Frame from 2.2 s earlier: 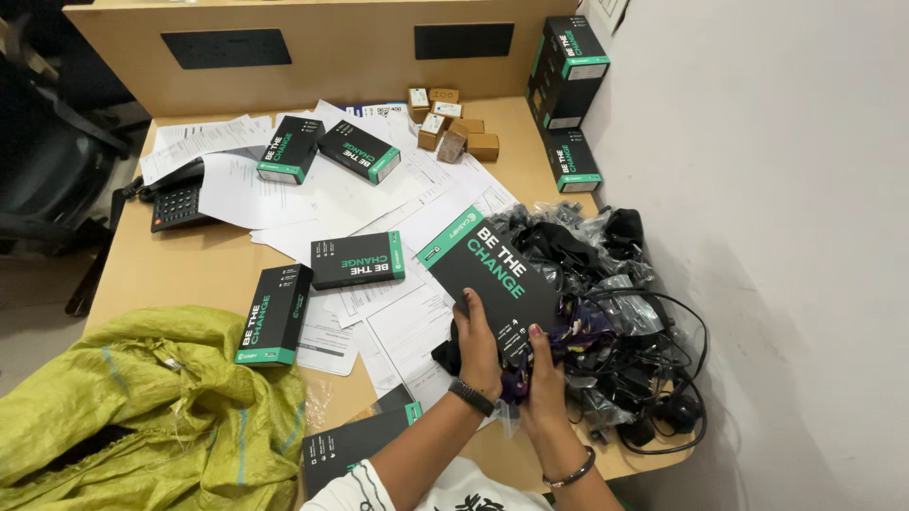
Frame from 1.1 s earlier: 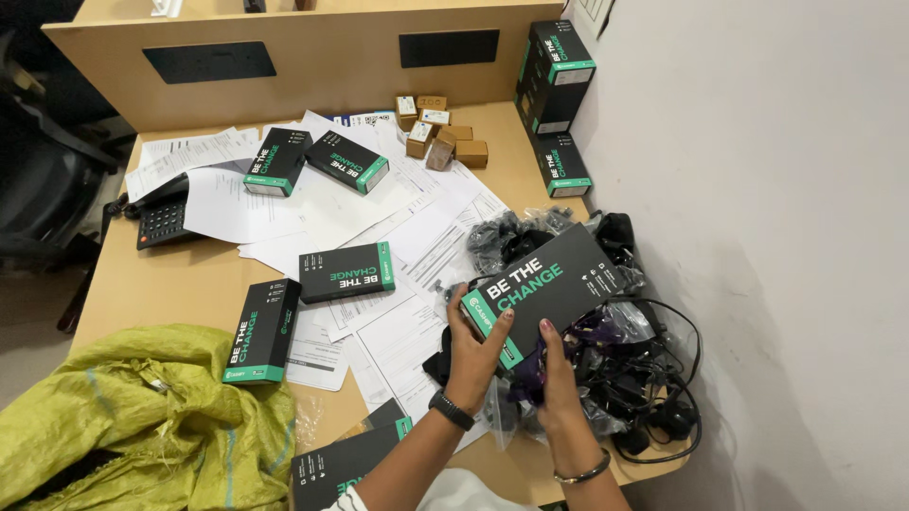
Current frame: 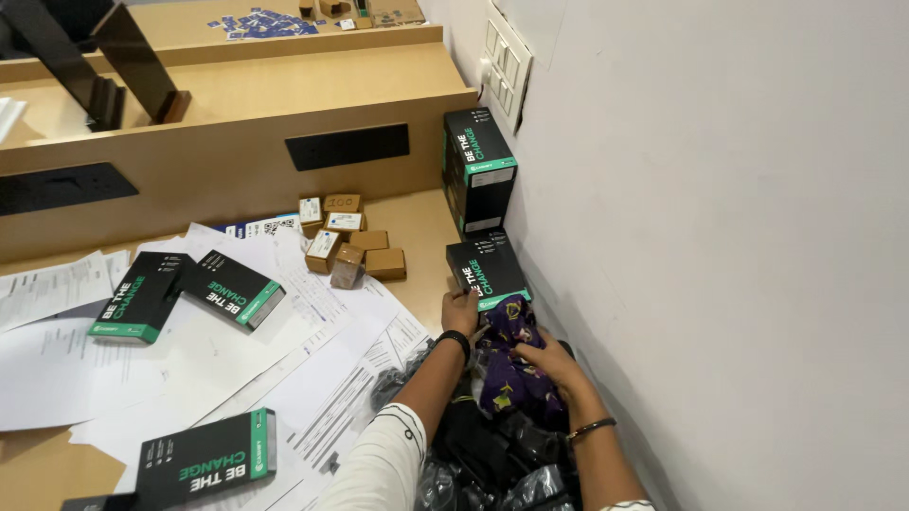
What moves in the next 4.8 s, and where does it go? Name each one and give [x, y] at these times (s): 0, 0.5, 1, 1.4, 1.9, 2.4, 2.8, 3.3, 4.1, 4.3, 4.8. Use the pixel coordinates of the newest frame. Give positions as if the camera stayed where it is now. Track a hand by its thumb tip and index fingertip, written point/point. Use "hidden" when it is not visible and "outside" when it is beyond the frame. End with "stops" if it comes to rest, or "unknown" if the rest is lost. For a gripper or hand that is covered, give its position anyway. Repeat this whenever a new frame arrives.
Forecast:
black and green phone box: [207, 457] [207, 457] [207, 457] [213, 473] outside outside outside outside outside outside outside
purple patterned cloth: [511, 362] [509, 327] [550, 393] [515, 510] outside outside outside outside outside outside outside
left hand: [476, 290]/[461, 293] [491, 287]/[478, 278] [356, 348]/[333, 313] [248, 488]/[214, 423] outside/[305, 506] outside outside outside outside outside outside
right hand: [517, 348]/[517, 330] [506, 319]/[524, 295] [555, 386]/[552, 376] outside/[518, 505] outside outside outside outside outside outside outside

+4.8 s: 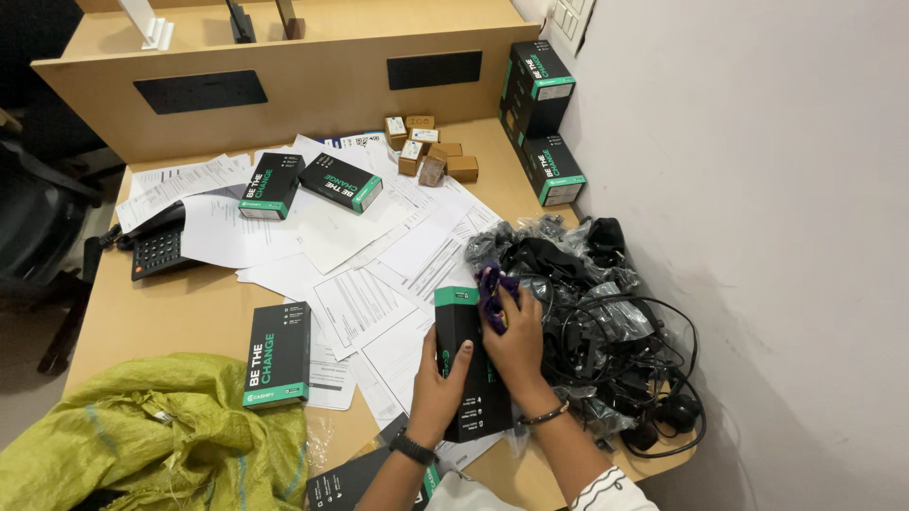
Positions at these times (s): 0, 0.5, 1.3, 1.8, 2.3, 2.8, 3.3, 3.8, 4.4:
black and green phone box: [470, 363] [429, 332] [474, 366] [492, 374] [474, 321] [505, 354] [474, 316] [481, 316] [505, 284]
purple patterned cloth: [496, 295] [495, 373] [571, 373] [554, 348] [506, 408] [568, 320] [531, 364] [543, 370] [554, 357]
left hand: [465, 342]/[443, 322] [406, 324]/[394, 307] [370, 317]/[436, 326] [456, 366]/[465, 351] [439, 333]/[444, 313] [471, 356]/[476, 340] [443, 329]/[448, 318] [471, 340]/[462, 332] [496, 312]/[472, 298]
right hand: [482, 314]/[495, 290] [477, 352]/[476, 359] [545, 349]/[533, 336] [546, 323]/[539, 325] [493, 371]/[487, 379] [558, 314]/[542, 314] [522, 353]/[509, 349] [525, 353]/[518, 350] [552, 329]/[545, 328]

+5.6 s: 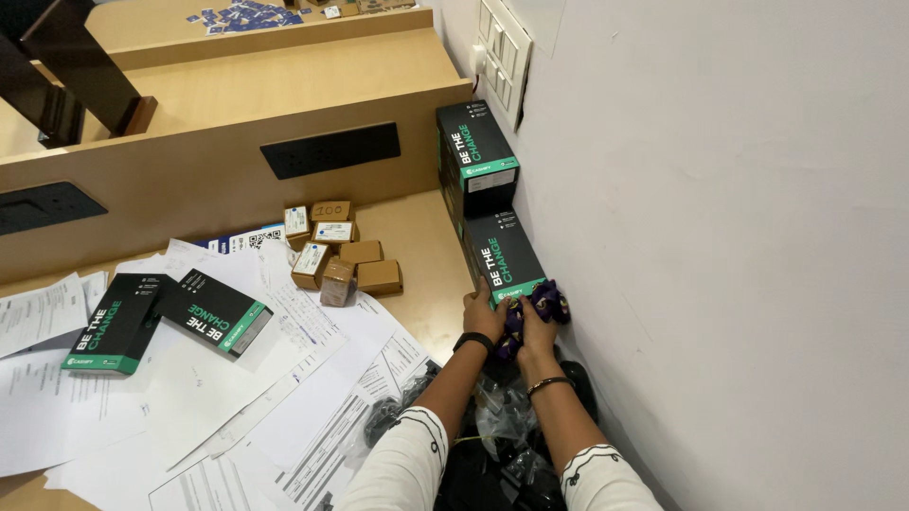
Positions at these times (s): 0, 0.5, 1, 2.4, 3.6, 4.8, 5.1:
purple patterned cloth: [535, 312] [535, 337] outside outside outside outside outside
left hand: [509, 299]/[481, 275] [404, 356]/[376, 323] outside outside outside outside outside
right hand: [521, 297]/[529, 293] [525, 325]/[526, 320] outside outside outside outside outside

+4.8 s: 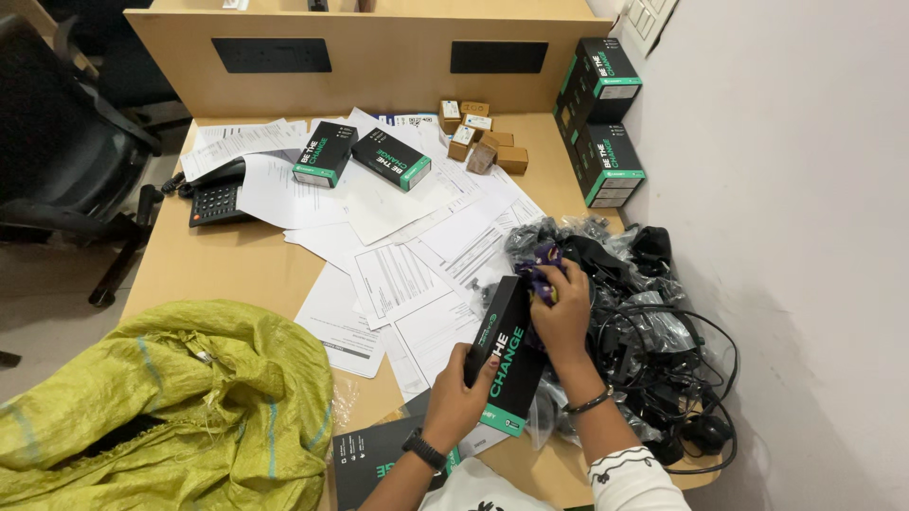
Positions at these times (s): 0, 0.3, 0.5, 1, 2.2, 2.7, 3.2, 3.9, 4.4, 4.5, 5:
black and green phone box: [507, 355] [510, 366] [514, 358] [511, 342] [496, 352] [504, 324] [583, 265] [627, 139] [620, 134] [620, 134] [612, 141]
purple patterned cloth: [541, 274] [552, 305] [562, 310] [571, 303] [583, 314] [598, 321] [611, 318] [634, 206] [622, 181] [622, 180] [630, 240]
left hand: [494, 358]/[478, 359] [498, 371]/[477, 359] [498, 371]/[476, 353] [489, 356]/[473, 344] [427, 316]/[447, 326] [438, 312]/[447, 312] [551, 304]/[516, 281] [605, 181]/[580, 176] [601, 180]/[574, 175] [598, 181]/[571, 176] [396, 280]/[390, 270]
right hand: [537, 293]/[535, 271] [557, 298]/[554, 280] [565, 298]/[558, 282] [576, 291]/[578, 277] [567, 335]/[568, 321] [588, 316]/[599, 305] [596, 313]/[607, 302] [627, 204]/[649, 183] [613, 192]/[639, 161] [614, 194]/[639, 159] [622, 236]/[619, 231]

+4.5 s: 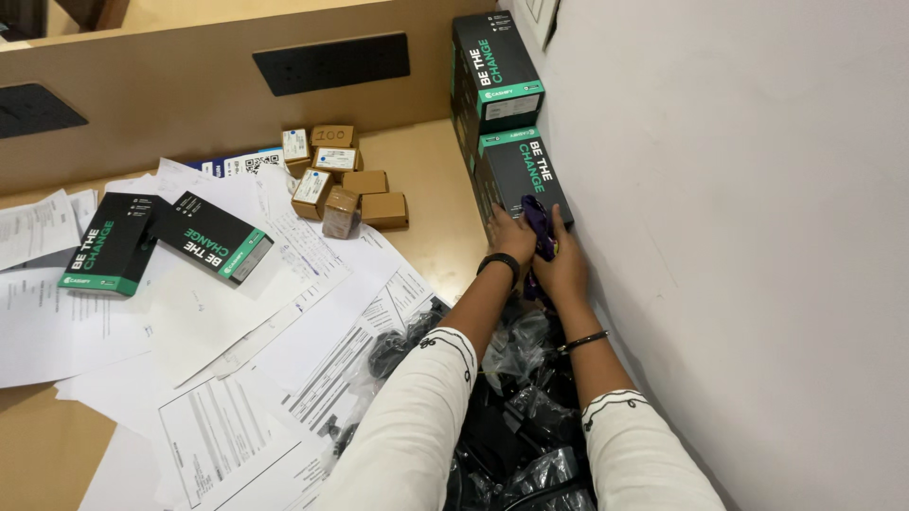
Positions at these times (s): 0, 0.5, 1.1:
black and green phone box: [524, 177] [491, 222] [491, 222]
purple patterned cloth: [538, 231] [536, 349] outside
left hand: [519, 215]/[487, 206] [216, 435]/[213, 414] outside
right hand: [529, 250]/[560, 201] [524, 346]/[524, 332] outside

